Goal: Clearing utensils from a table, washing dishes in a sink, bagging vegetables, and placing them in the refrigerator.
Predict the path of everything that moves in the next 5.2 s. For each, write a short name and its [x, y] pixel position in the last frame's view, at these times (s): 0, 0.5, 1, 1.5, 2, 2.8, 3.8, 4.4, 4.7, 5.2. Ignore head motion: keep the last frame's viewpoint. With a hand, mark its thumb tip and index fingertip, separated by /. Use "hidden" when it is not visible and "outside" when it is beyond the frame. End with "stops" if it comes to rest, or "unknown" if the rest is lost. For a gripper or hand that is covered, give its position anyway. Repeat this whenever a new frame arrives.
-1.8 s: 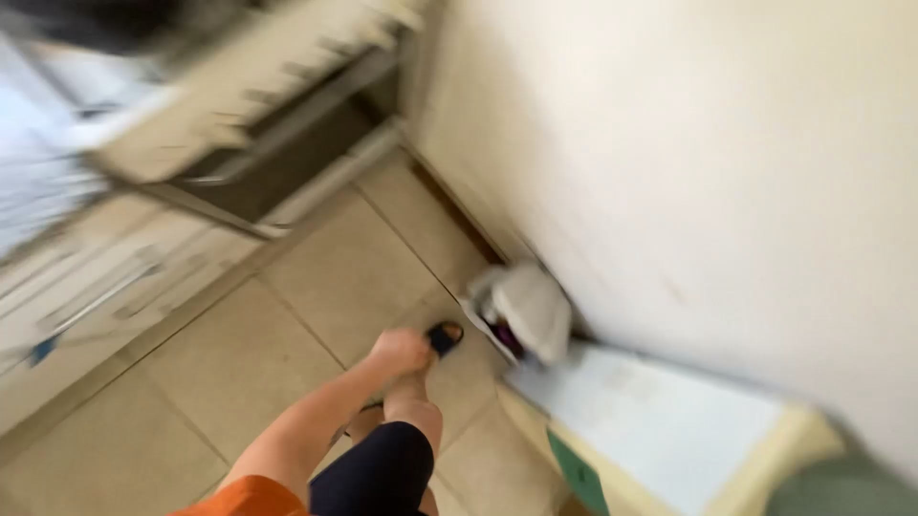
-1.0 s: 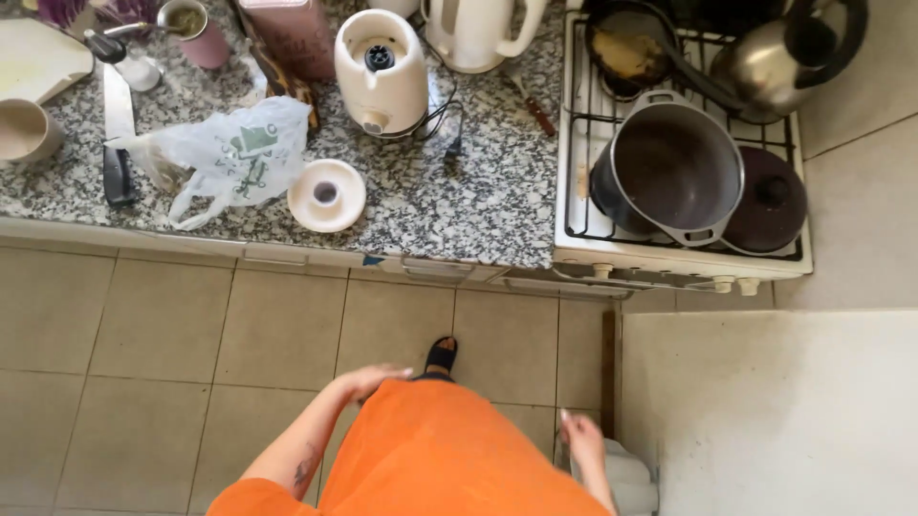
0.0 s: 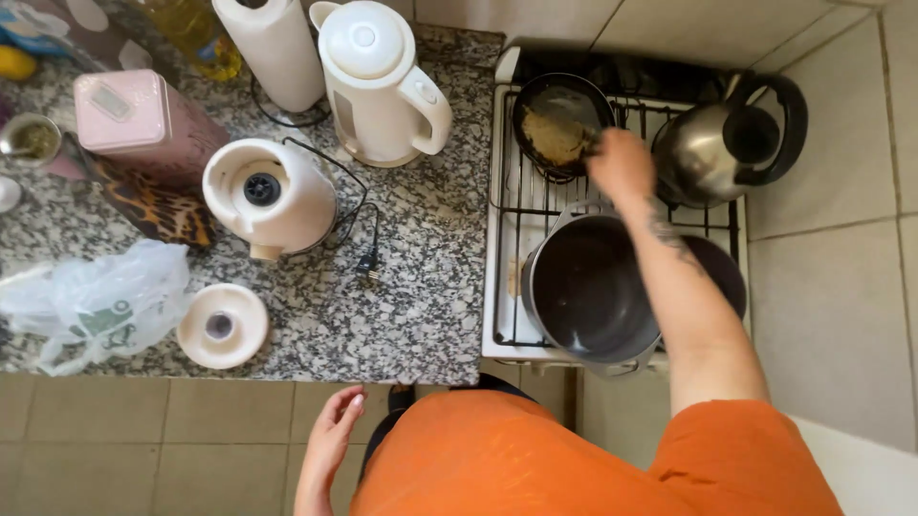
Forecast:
dark slotted spatula: [591, 132] [620, 125] [212, 332] outside outside outside outside outside outside outside
left hand: [357, 400]/[362, 393] [341, 410]/[348, 403] [206, 514]/[194, 447] outside outside outside outside outside outside outside
right hand: [598, 163]/[596, 156] [654, 172]/[676, 164] [242, 429]/[237, 408] outside outside outside outside outside outside outside

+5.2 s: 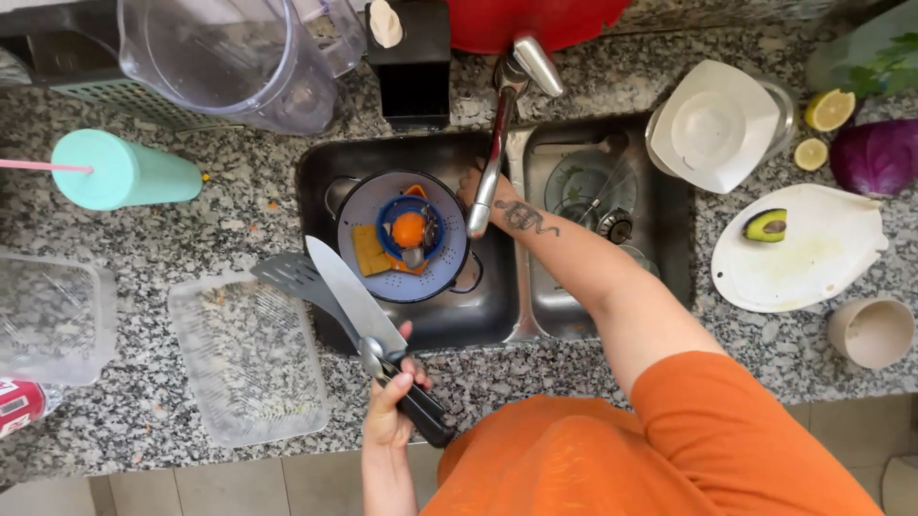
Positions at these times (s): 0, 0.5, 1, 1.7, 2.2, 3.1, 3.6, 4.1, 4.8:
dark slotted spatula: [333, 308] [393, 274] [460, 276] [407, 285] [437, 309] [407, 260] [389, 253] [386, 256] [399, 285]
large black-handled chef's knife: [373, 327] [440, 321] [496, 340] [455, 315] [476, 317] [457, 294] [449, 270] [453, 280] [462, 349]
metal spoon: [377, 361] [425, 343] [450, 355] [433, 354] [457, 340] [424, 309] [408, 309] [406, 313] hidden
small black-handled knife: hidden [529, 264] [462, 334] [429, 368] [478, 369] [463, 353] [448, 369] [440, 372] [416, 370]
wooden-handled steak knife: [593, 264] [593, 264] [593, 264] [579, 270] [565, 275] [447, 318] [427, 317] [423, 322] [420, 343]
bunch of metal cutlery: [610, 179] [610, 179] [610, 179] [610, 179] [609, 183] [609, 190] [582, 157] [560, 172] [587, 289]
left hand: [412, 375]/[405, 329] [457, 365]/[442, 345] [477, 382]/[470, 347] [444, 380]/[443, 355] [475, 359]/[461, 330] [458, 334]/[440, 314] [440, 334]/[427, 316] [434, 336]/[429, 324] [420, 367]/[427, 349]
right hand: [471, 200]/[470, 202] [572, 238]/[576, 246] [476, 324]/[482, 313] [575, 261]/[576, 251] [570, 275]/[568, 272] [574, 227]/[597, 213] [591, 155]/[588, 160] [587, 152]/[578, 153] [593, 328]/[598, 309]

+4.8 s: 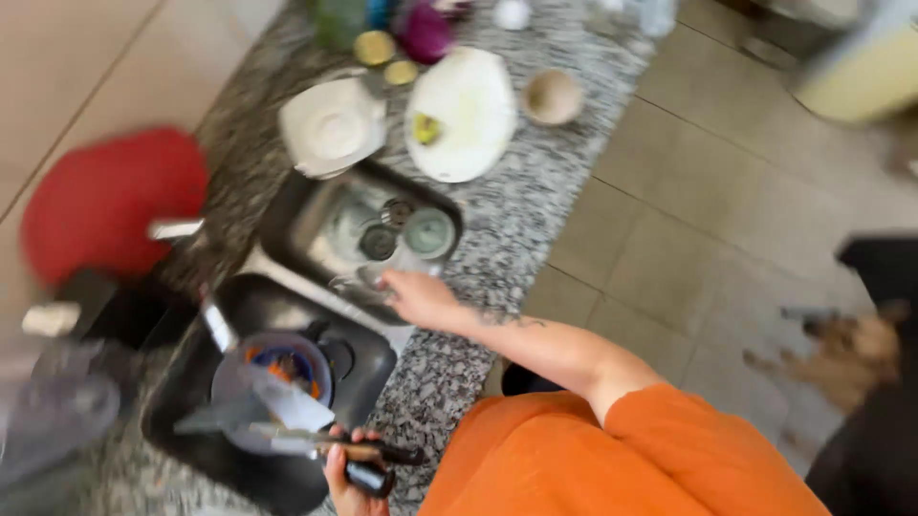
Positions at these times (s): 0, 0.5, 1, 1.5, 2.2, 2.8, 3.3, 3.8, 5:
dark slotted spatula: [258, 423] [515, 382] [786, 338] outside outside outside outside outside outside
large black-handled chef's knife: [304, 413] [526, 393] [761, 372] outside outside outside outside outside outside
small black-handled knife: [380, 451] [532, 455] [690, 459] outside outside outside outside outside outside
wooden-handled steak knife: [323, 437] [562, 470] [821, 506] outside outside outside outside outside hidden
bunch of metal cutlery: [366, 284] [658, 286] outside outside outside outside stops
right hand: [384, 300]/[379, 286] [667, 337]/[675, 309] outside outside outside outside outside outside outside

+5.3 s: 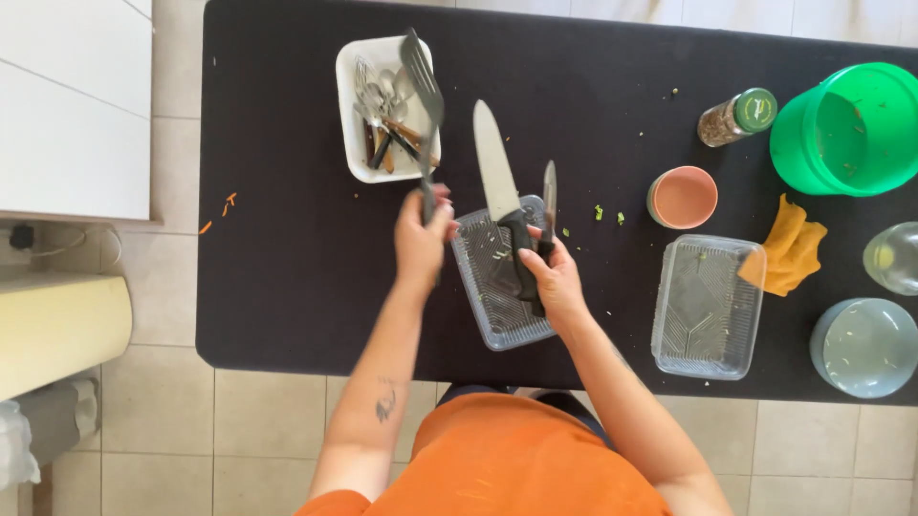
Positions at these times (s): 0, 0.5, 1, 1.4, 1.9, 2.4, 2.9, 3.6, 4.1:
dark slotted spatula: [430, 136] [384, 94] [480, 278] [426, 257] [578, 251] [644, 274] [584, 297] [416, 247] [810, 172]
large black-handled chef's knife: [505, 198] [559, 275] [516, 256] [540, 219] [712, 280] [743, 292] [723, 301] [675, 198] [840, 174]
small black-handled knife: [548, 222] [575, 292] [526, 280] [542, 257] [643, 287] [743, 317] hidden hidden [846, 201]
clear plastic container: [505, 275] [505, 275] [505, 275] [506, 267] [641, 291] [686, 297] [642, 324] [464, 285] [458, 285]
clear plastic container: [709, 307] [709, 307] [709, 307] [709, 307] [709, 307] [699, 310] [650, 334] [465, 291] [459, 289]
left hand: [449, 203]/[442, 193] [404, 150]/[385, 134] [503, 320]/[493, 306] [476, 302]/[456, 295] [611, 323]/[610, 299] [675, 333]/[666, 319] [626, 357]/[612, 354] [461, 287]/[437, 290] [854, 211]/[831, 185]
right hand: [517, 255]/[527, 231] [562, 333]/[575, 305] [529, 316]/[546, 295] [560, 303]/[575, 285] [710, 354]/[731, 344] [760, 355]/[773, 345] [724, 369]/[738, 363] [678, 267]/[695, 258] [879, 188]/[878, 177]

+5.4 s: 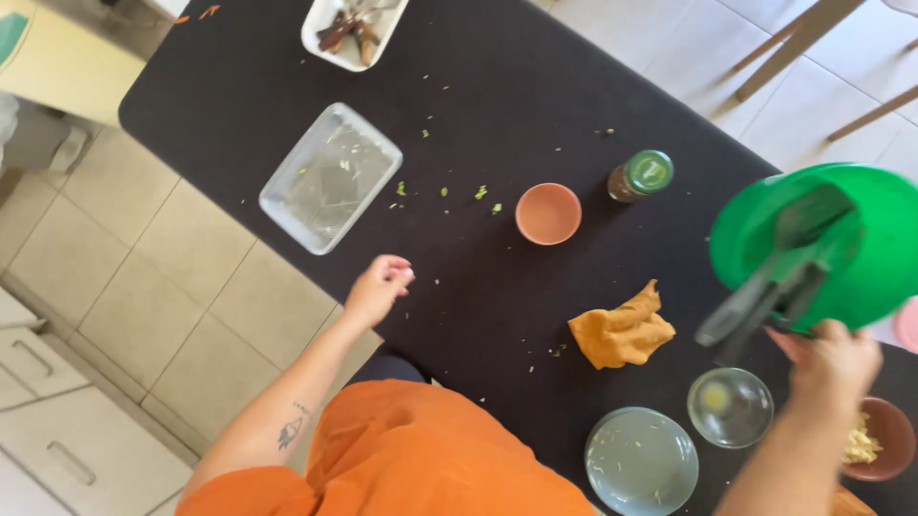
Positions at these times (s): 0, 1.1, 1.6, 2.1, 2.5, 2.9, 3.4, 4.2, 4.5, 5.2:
large green plastic bowl: [818, 247] [450, 99] stops
small terracotta-pink cup: [548, 214] [548, 214] [545, 219] [475, 268] [441, 279] [441, 277] [448, 293] [396, 277] [368, 255] [319, 166]
small clear glass bowl: [730, 407] [730, 407] [730, 407] [730, 407] [721, 394] [708, 408] [640, 463] [572, 413] [459, 284] [403, 227]
blue-grey bowl: [641, 462] [641, 462] [641, 462] [641, 462] [641, 462] [641, 462] [641, 462] [563, 411] [450, 291] [393, 231]
left hand: [408, 272]/[406, 266] [248, 200]/[255, 197] [308, 219]/[318, 216] [462, 263]/[471, 242] [436, 269]/[437, 260] [436, 267]/[437, 257] [444, 280]/[447, 269] [379, 258]/[390, 247] [346, 232]/[356, 227] [301, 169]/[292, 164]
right hand: [813, 324]/[831, 314] [456, 148]/[472, 133] [526, 249]/[540, 238] [496, 327]/[508, 315] [720, 427]/[721, 431] [704, 453]/[709, 444] [630, 508]/[634, 501] [556, 457]/[584, 441] [467, 326]/[494, 310] [419, 267]/[443, 251]

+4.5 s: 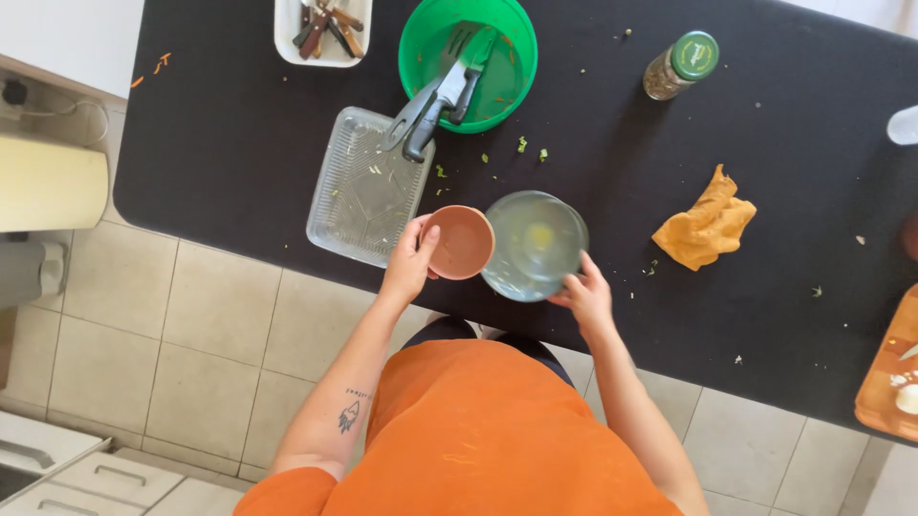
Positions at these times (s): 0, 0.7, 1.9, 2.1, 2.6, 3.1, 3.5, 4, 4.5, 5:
small terracotta-pink cup: [459, 242] [360, 175] hidden hidden hidden hidden hidden hidden hidden hidden
small clear glass bowl: [539, 239] [464, 205] hidden hidden hidden hidden hidden hidden hidden hidden
blue-grey bowl: [532, 249] [456, 213] hidden hidden hidden hidden hidden hidden hidden hidden
left hand: [436, 227]/[435, 220] [348, 184]/[333, 183] outside outside outside outside outside outside outside outside
right hand: [565, 275]/[583, 250] [498, 237]/[513, 213] outside outside outside outside outside outside outside outside

